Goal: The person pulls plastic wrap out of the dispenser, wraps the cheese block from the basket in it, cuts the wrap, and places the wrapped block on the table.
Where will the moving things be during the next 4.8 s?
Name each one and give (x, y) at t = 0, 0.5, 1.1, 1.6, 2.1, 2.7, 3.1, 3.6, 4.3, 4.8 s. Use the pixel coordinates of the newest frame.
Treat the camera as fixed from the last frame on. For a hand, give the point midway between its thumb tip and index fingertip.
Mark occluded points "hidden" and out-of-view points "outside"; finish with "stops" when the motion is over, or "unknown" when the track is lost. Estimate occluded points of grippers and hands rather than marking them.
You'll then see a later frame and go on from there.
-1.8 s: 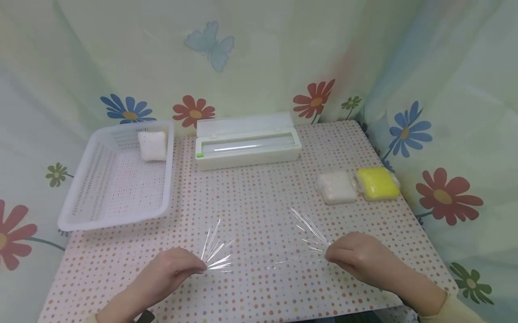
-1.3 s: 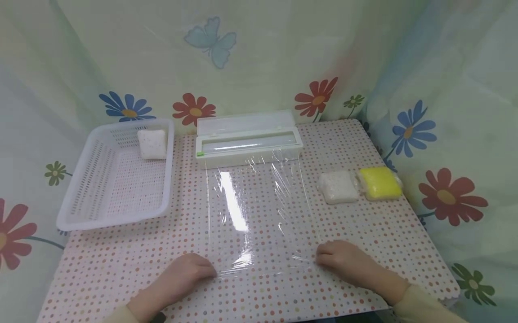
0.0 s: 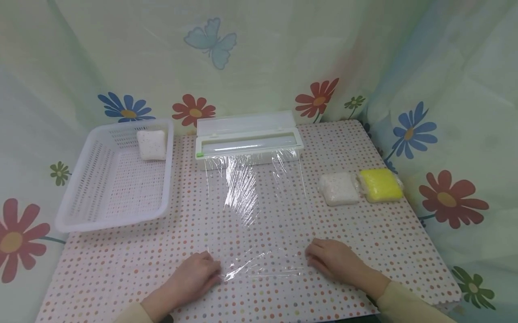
white cheese block: (151, 144) (151, 144) (151, 144) (151, 144) (151, 144) (154, 143) (154, 143) (139, 136) (137, 113) (206, 143)
left hand: (233, 279) (233, 277) (233, 276) (212, 224) (159, 129) (164, 139) (165, 142) (149, 133) (153, 110) (220, 140)

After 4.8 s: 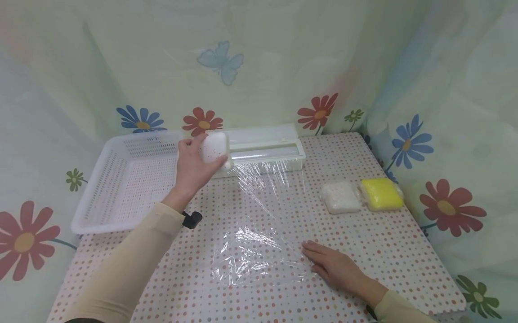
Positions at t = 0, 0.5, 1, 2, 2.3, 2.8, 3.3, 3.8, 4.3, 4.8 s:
white cheese block: (214, 150) (249, 190) (262, 210) (268, 220) (268, 219) (263, 212) stops
left hand: (227, 147) (263, 187) (276, 207) (281, 217) (282, 216) (264, 211) (241, 286) (237, 279) (237, 272) (236, 264)
right hand: (318, 259) (318, 259) (319, 258) (318, 258) (318, 257) (318, 257) (318, 256) (324, 262) (318, 282) (320, 265)

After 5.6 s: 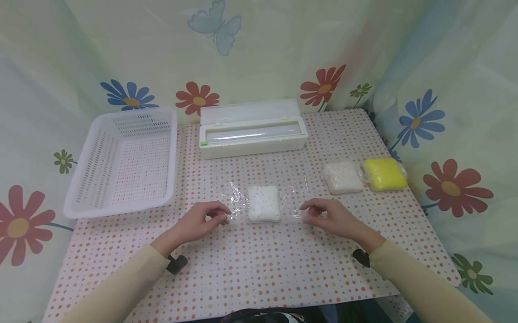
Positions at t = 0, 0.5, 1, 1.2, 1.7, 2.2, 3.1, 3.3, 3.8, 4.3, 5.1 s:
white cheese block: (264, 204) (264, 204) (264, 204) (264, 204) (264, 204) (264, 204) (264, 204) (264, 204) (266, 199) (261, 174) (257, 157)
clear plastic wrap sheet: (263, 196) (264, 194) (263, 192) (262, 190) (263, 189) (262, 190) (262, 190) (262, 191) (262, 188) (261, 174) (259, 165)
left hand: (238, 218) (241, 210) (239, 195) (239, 191) (240, 190) (241, 195) (236, 197) (242, 198) (264, 208) (260, 176) (253, 156)
right hand: (315, 216) (311, 203) (309, 191) (307, 188) (305, 187) (305, 190) (307, 190) (303, 192) (286, 209) (282, 172) (279, 148)

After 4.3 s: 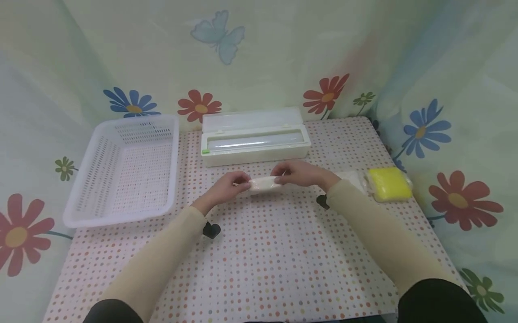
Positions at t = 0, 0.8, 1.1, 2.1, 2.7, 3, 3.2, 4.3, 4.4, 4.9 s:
white cheese block: (264, 185) (260, 169) stops
clear plastic wrap sheet: (263, 182) (261, 171) stops
left hand: (262, 184) (255, 163) (255, 162) (257, 170) (257, 172) (257, 170) (258, 168) stops
right hand: (285, 180) (282, 156) (281, 156) (289, 160) (287, 163) (287, 163) (287, 163) (284, 164) stops

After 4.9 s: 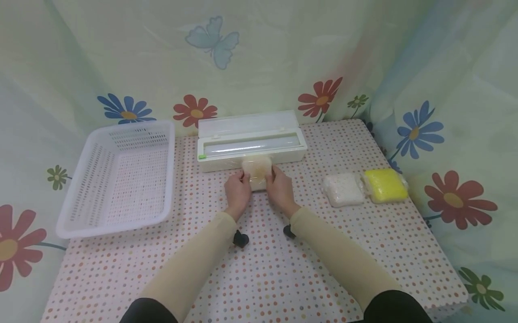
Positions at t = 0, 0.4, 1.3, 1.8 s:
left hand: (259, 172) (259, 172) (219, 151) (218, 152)

